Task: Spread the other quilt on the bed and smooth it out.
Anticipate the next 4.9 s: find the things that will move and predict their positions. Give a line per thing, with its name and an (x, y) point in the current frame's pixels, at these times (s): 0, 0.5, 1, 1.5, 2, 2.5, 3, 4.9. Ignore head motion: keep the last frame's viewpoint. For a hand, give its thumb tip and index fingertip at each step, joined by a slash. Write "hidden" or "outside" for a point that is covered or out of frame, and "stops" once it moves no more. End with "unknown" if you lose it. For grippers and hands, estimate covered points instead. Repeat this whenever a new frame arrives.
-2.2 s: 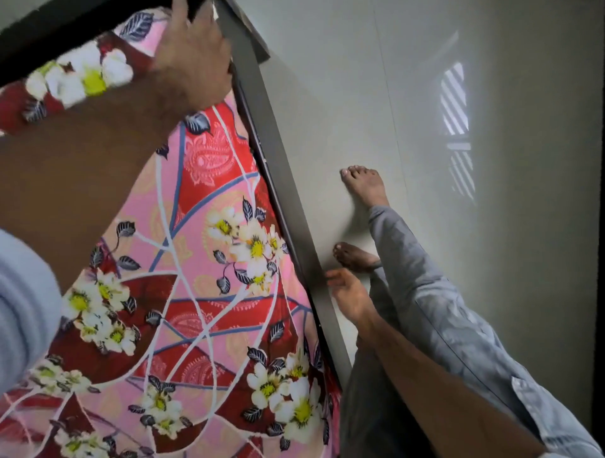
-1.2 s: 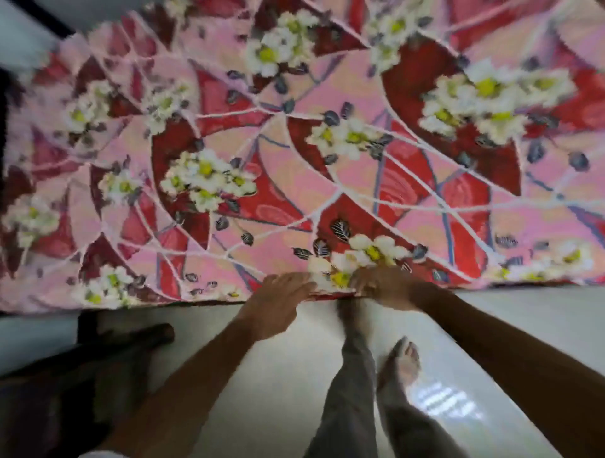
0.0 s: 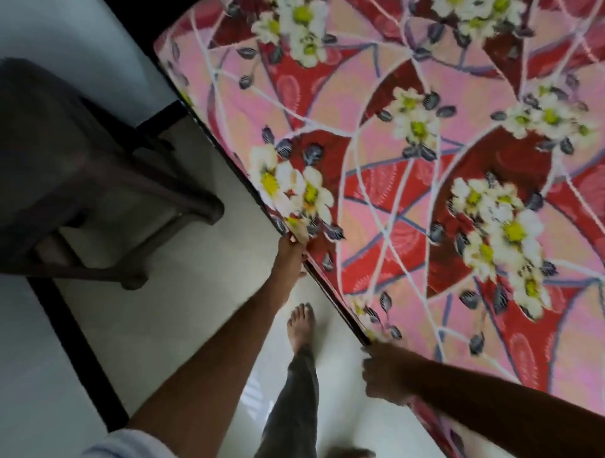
pink and red floral quilt: (454, 198) (380, 92) (420, 74) (474, 80) (509, 144) (591, 262) outside outside
left hand: (313, 238)/(305, 234) (216, 88)/(216, 93) (246, 81)/(239, 63) (337, 53)/(350, 30) (377, 75)/(388, 53) (463, 233)/(488, 204) (561, 349)/(585, 324) outside

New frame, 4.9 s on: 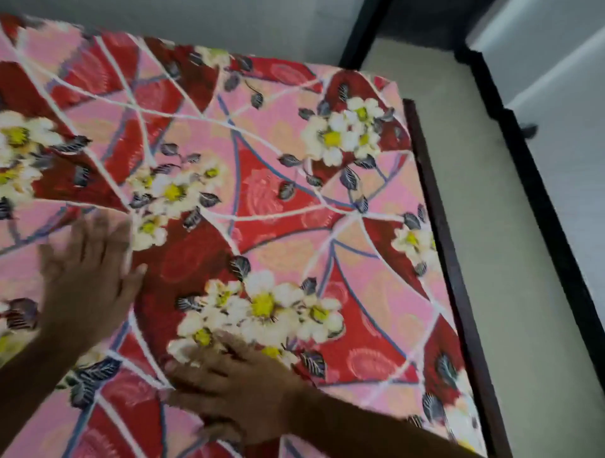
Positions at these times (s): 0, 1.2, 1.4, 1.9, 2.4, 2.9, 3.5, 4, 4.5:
pink and red floral quilt: (199, 236) (352, 320) (386, 324) (326, 278) (308, 244) (259, 242) (231, 212) (258, 145) (259, 112)
left hand: (142, 266)/(124, 227) outside (450, 389)/(467, 360) (399, 309)/(390, 272) (384, 314)/(381, 273) (389, 298)/(378, 270) (306, 170)/(270, 171) (322, 103)/(291, 108) (281, 57)/(249, 68)
right hand: (204, 426)/(176, 384) outside/(516, 426) (506, 440)/(499, 396) (477, 317)/(468, 281) (405, 269)/(383, 239) (381, 243)/(352, 215) (317, 61)/(316, 67) (246, 62)/(223, 60) (275, 67)/(277, 75)

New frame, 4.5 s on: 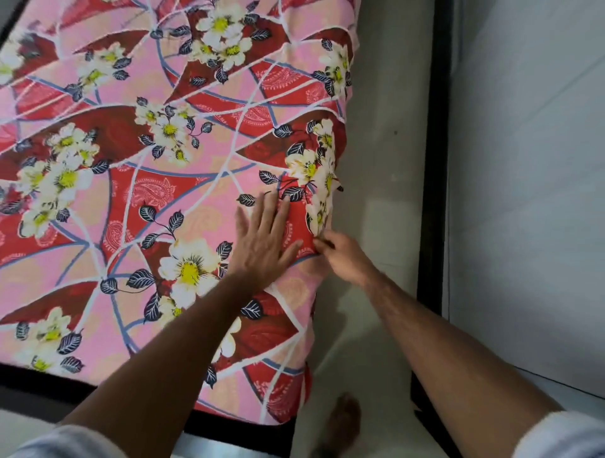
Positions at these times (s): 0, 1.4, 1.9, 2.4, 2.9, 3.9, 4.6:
pink and red floral quilt: (161, 170) outside outside outside outside outside outside
left hand: (300, 238)/(283, 199) (309, 59)/(312, 41) (352, 26)/(357, 14) outside outside outside outside
right hand: (314, 242)/(313, 248) (316, 48)/(324, 28) outside outside outside outside outside

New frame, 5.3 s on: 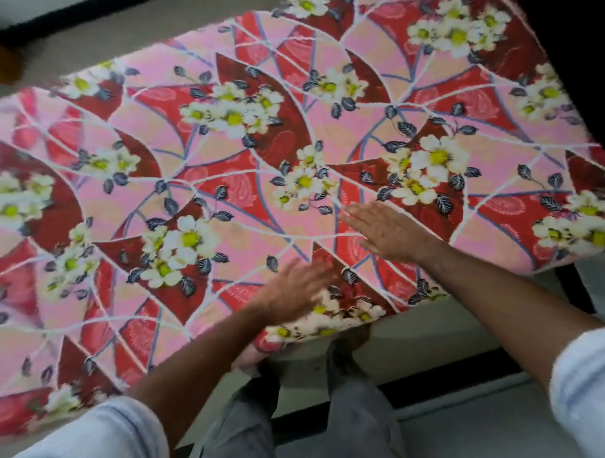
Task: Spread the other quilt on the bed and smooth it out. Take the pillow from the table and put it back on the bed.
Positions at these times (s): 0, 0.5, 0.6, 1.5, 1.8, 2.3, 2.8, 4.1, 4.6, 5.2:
pink and red floral quilt: (255, 189) (262, 238) stops
left hand: (321, 300)/(333, 271) outside outside unknown
right hand: (358, 239)/(346, 214) (69, 223)/(45, 156) outside unknown

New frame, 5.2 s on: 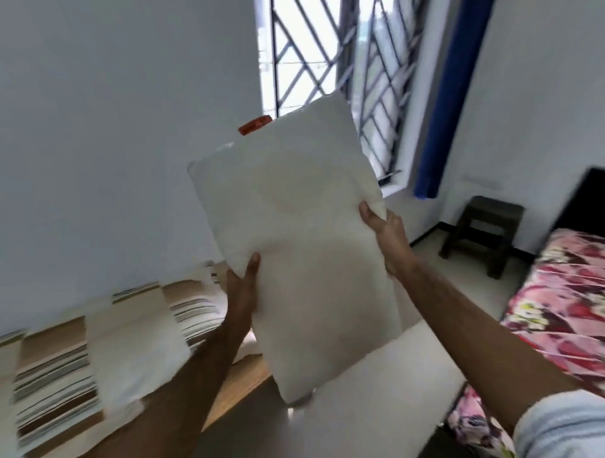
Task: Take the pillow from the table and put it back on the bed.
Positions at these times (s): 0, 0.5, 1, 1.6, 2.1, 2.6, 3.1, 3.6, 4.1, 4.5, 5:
plain white pillow: (302, 246) (416, 225) (468, 206) (542, 185) (573, 201) outside outside outside outside stops
left hand: (262, 256)/(247, 252) (383, 203)/(370, 202) (449, 163)/(437, 165) (533, 141)/(520, 143) (584, 155)/(578, 150) outside outside outside outside (565, 219)/(587, 221) (442, 231)/(443, 228)
right hand: (360, 207)/(357, 207) (490, 205)/(491, 200) (539, 181)/(540, 186) (596, 154)/(603, 160) outside outside outside outside outside (543, 211)/(550, 210) (412, 211)/(395, 202)

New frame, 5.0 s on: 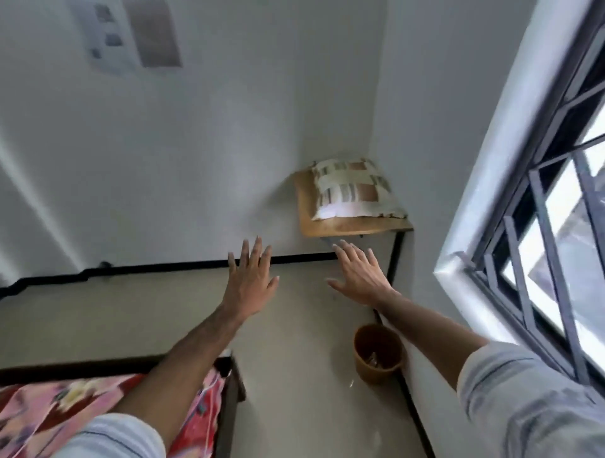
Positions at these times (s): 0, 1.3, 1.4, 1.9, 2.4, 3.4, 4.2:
brown and cream striped pillow: (352, 191) (348, 185) (348, 187) (345, 206) (347, 217) outside hidden
left hand: (274, 286)/(265, 254) (332, 176)/(322, 176) (332, 181)/(324, 181) (327, 201)/(322, 197) (330, 201)/(326, 203) outside unknown
right hand: (327, 281)/(337, 244) (360, 172)/(374, 171) (357, 174)/(373, 174) (358, 204)/(373, 201) (361, 190)/(365, 198) (105, 428)/(99, 400) unknown

